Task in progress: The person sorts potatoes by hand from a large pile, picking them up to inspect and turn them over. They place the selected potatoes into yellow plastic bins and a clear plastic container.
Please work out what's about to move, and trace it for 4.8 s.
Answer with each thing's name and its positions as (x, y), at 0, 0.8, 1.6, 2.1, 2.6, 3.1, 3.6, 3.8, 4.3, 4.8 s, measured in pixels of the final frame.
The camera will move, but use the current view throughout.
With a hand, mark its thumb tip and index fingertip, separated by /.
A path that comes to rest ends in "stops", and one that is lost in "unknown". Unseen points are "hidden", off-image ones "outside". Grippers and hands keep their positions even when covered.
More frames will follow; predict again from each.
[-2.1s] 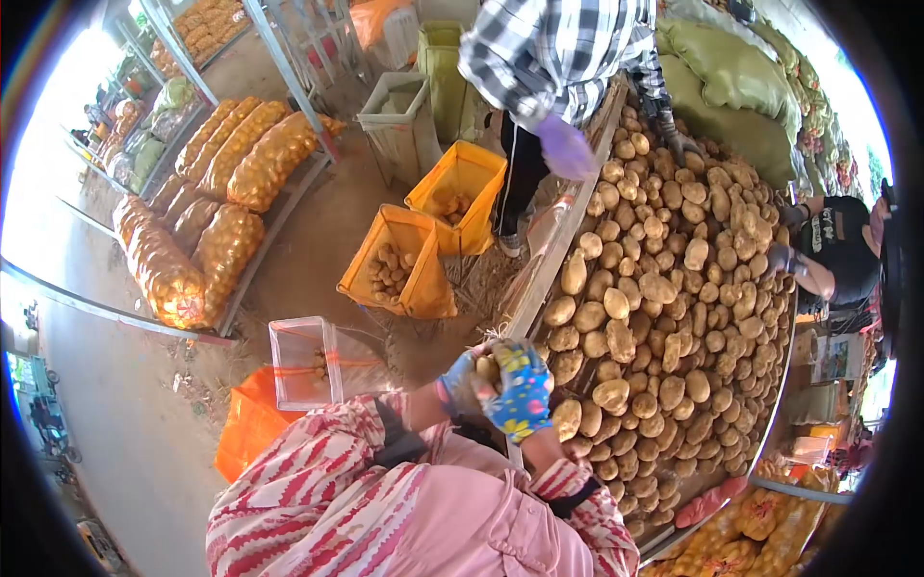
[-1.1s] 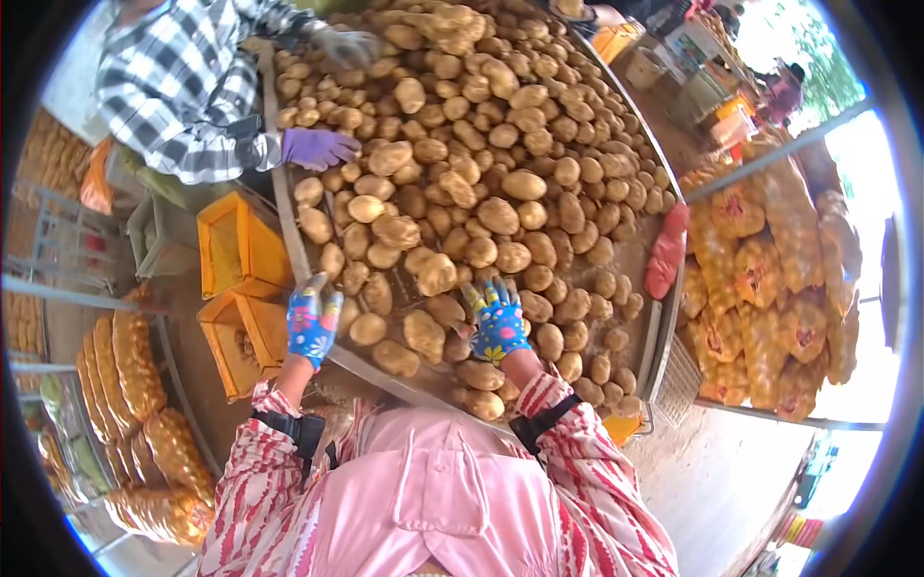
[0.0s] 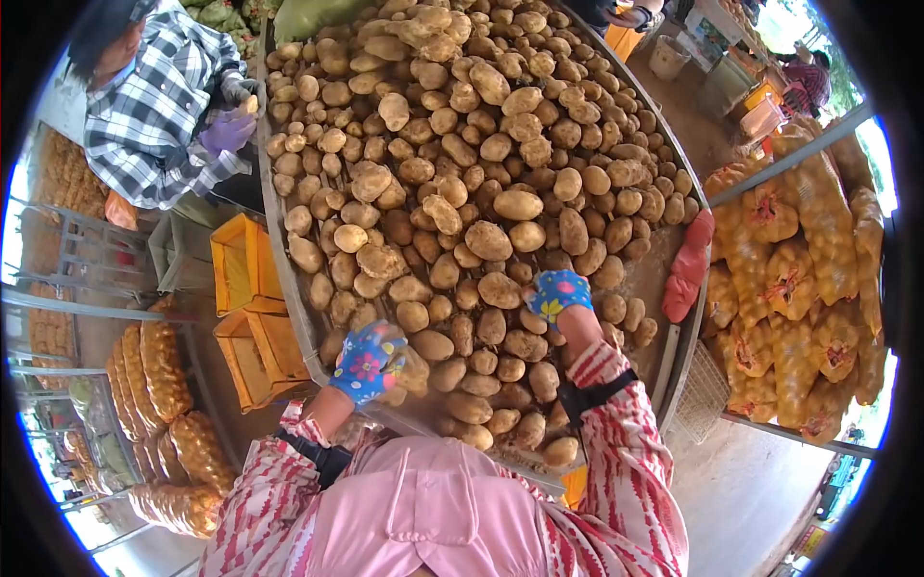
handful of small potatoes: hidden hidden hidden (375, 385) (355, 390) (386, 393) (387, 389) (387, 384) (372, 373) (381, 363)
small potato: hidden hidden hidden hidden (447, 303) (426, 364) hidden hidden hidden hidden
left hand: (402, 365)/(405, 344) (447, 358)/(456, 329) (403, 330)/(414, 322) (357, 342)/(397, 350) (356, 363)/(375, 360) (392, 370)/(410, 362) (387, 357)/(412, 353) (388, 358)/(416, 354) (365, 343)/(397, 338) (360, 333)/(392, 339)
right hand: (522, 290)/(537, 287) (527, 286)/(537, 277) (493, 265)/(486, 252) (401, 381)/(398, 349) (448, 304)/(442, 295) (418, 351)/(429, 352) (443, 235)/(437, 220) (415, 259)/(413, 248) (392, 347)/(406, 309) (527, 225)/(543, 196)

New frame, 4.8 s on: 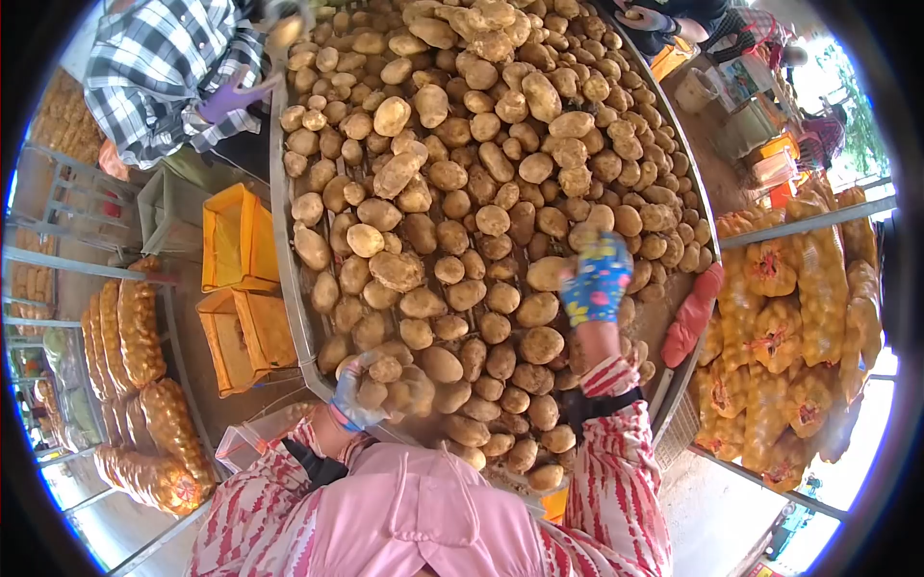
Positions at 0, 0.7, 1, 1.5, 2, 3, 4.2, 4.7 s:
handful of small potatoes: (390, 385) (411, 370) (400, 365) (395, 362) (388, 364) (347, 393) (223, 469) (228, 487)
few brown potatoes: hidden hidden hidden hidden hidden (439, 392) (257, 432) (228, 448)
left hand: (370, 350)/(404, 360) (402, 341)/(440, 342) (375, 324)/(422, 323) (369, 323)/(412, 318) (366, 330)/(399, 319) (318, 349)/(359, 331) (207, 467)/(202, 447) (208, 487)/(205, 462)
right hand: (561, 261)/(582, 234) (518, 261)/(536, 245) (520, 260)/(535, 237) (533, 234)/(517, 228) (509, 246)/(505, 232) (432, 372)/(422, 334) (234, 410)/(240, 416) (216, 416)/(211, 434)

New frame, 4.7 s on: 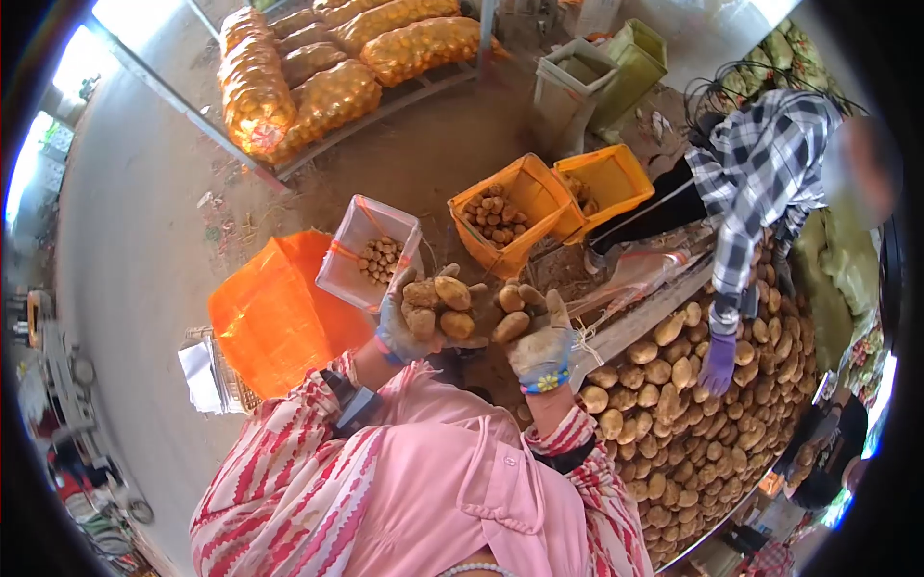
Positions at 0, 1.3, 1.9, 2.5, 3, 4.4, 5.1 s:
handful of small potatoes: (437, 307) (506, 271) (600, 43) hidden hidden hidden hidden
few brown potatoes: (513, 312) (625, 169) hidden hidden hidden hidden hidden
left hand: (414, 267)/(461, 264) (487, 233)/(527, 242) (583, 46)/(581, 70) (612, 410)/(640, 404) (583, 443)/(624, 439) (578, 470)/(605, 471) (571, 472)/(573, 468)
right hand: (555, 293)/(532, 289) (658, 152)/(634, 150) (525, 405)/(531, 385) (531, 392)/(541, 377) (523, 555)/(545, 558) (543, 567)/(556, 572) (533, 526)/(554, 520)

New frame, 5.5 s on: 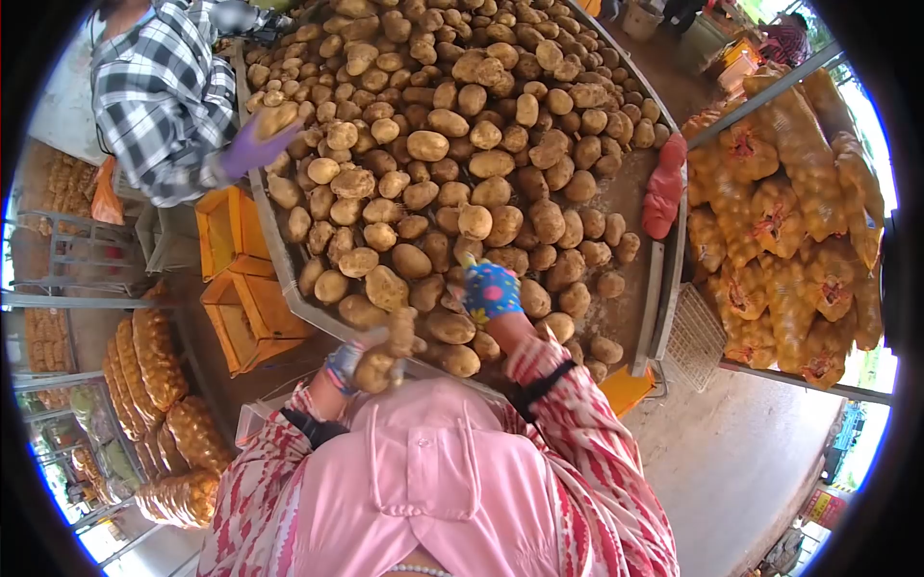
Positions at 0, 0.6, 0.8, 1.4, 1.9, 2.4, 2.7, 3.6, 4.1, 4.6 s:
handful of brown potatoes: (384, 358) (369, 335) (382, 338) (382, 344) (384, 343) (389, 332) (385, 337) (339, 338) (386, 323) (393, 324)
left hand: (382, 326)/(412, 325) (348, 306)/(391, 296) (357, 305)/(403, 299) (355, 302)/(399, 299) (360, 303)/(397, 304) (362, 293)/(406, 292) (367, 297)/(405, 291) (304, 309)/(339, 294) (353, 284)/(406, 281) (364, 283)/(407, 285)
right hand: (453, 293)/(471, 272) (445, 289)/(464, 270) (464, 306)/(471, 280) (489, 288)/(502, 278) (481, 281)/(475, 290) (533, 278)/(549, 250) (498, 287)/(518, 269) (456, 372)/(446, 335) (496, 354)/(494, 319) (548, 347)/(566, 324)

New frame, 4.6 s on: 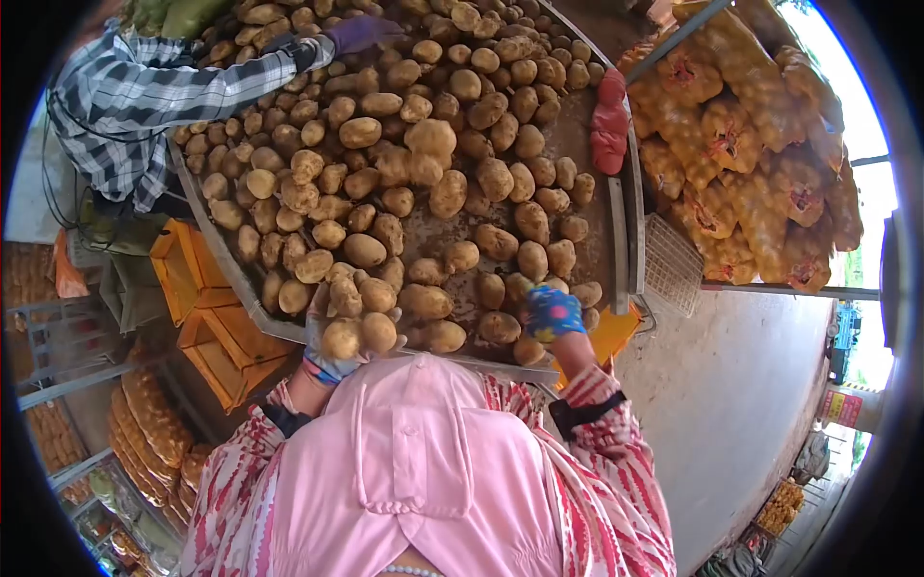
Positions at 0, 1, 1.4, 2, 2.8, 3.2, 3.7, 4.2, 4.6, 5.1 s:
handful of brown potatoes: (360, 317) (222, 431) (208, 378) hidden hidden hidden hidden hidden hidden hidden
pair of potatoes: (521, 293) (201, 383) hidden hidden hidden hidden hidden hidden hidden hidden
large round potato: hidden hidden hidden hidden hidden hidden (349, 314) (348, 371) (314, 385) (269, 395)
large oval potato: hidden hidden hidden hidden (445, 195) (433, 209) (408, 272) (350, 317) (330, 338) (261, 351)
left hand: (321, 283)/(364, 275) (206, 433)/(208, 409) (195, 394)/(206, 378) (389, 332)/(393, 279) (351, 326)/(342, 289) (345, 324)/(338, 299) (323, 299)/(348, 275) (335, 328)/(373, 328) (281, 363)/(328, 332) (236, 359)/(259, 328)
right hand: (524, 304)/(537, 277) (185, 364)/(190, 365) (244, 353)/(236, 327) (452, 327)/(449, 286) (452, 197)/(465, 170) (436, 231)/(455, 191) (416, 278)/(398, 241) (372, 329)/(352, 291) (384, 279)/(380, 238) (404, 330)/(391, 288)

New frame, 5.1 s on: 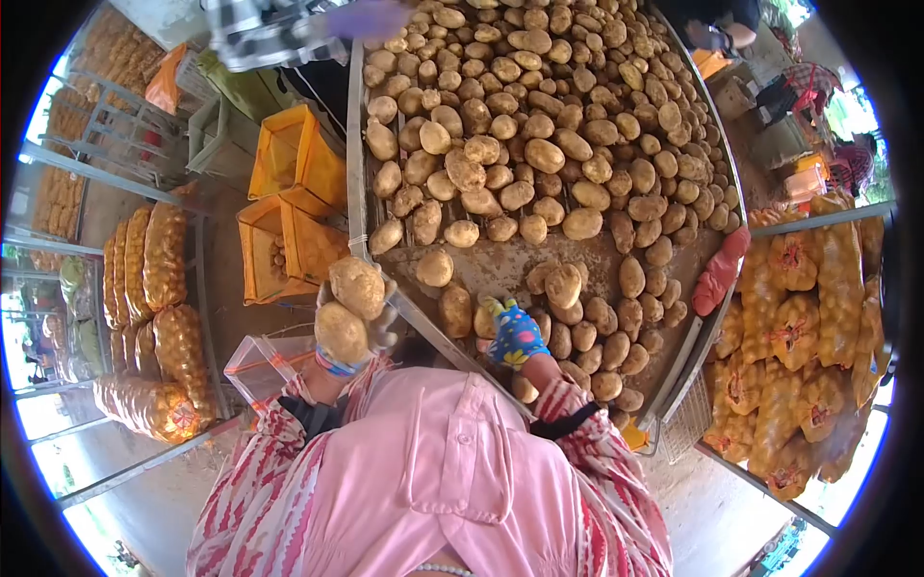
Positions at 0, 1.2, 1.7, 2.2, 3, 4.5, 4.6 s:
large round potato: (341, 332) (340, 342) (393, 321) (397, 326) (378, 341) (234, 158) hidden
large oval potato: (357, 287) (366, 304) (421, 284) (431, 287) (408, 289) (249, 141) hidden
large lumpy potato: (488, 320) (405, 341) (438, 334) (465, 330) (463, 324) hidden hidden
large oblong potato: (455, 310) (491, 305) (462, 302) (425, 332) (418, 333) (243, 153) hidden
left hand: (326, 278)/(375, 268) (355, 319)/(375, 314) (389, 278)/(421, 270) (462, 310)/(460, 306) (417, 318)/(410, 322) (247, 174)/(241, 167) (245, 176)/(261, 175)
right hand: (483, 344)/(493, 303) (517, 291)/(480, 275) (449, 336)/(478, 266) (548, 377)/(563, 358) (560, 356)/(565, 334) (369, 303)/(356, 282) (371, 283)/(363, 263)

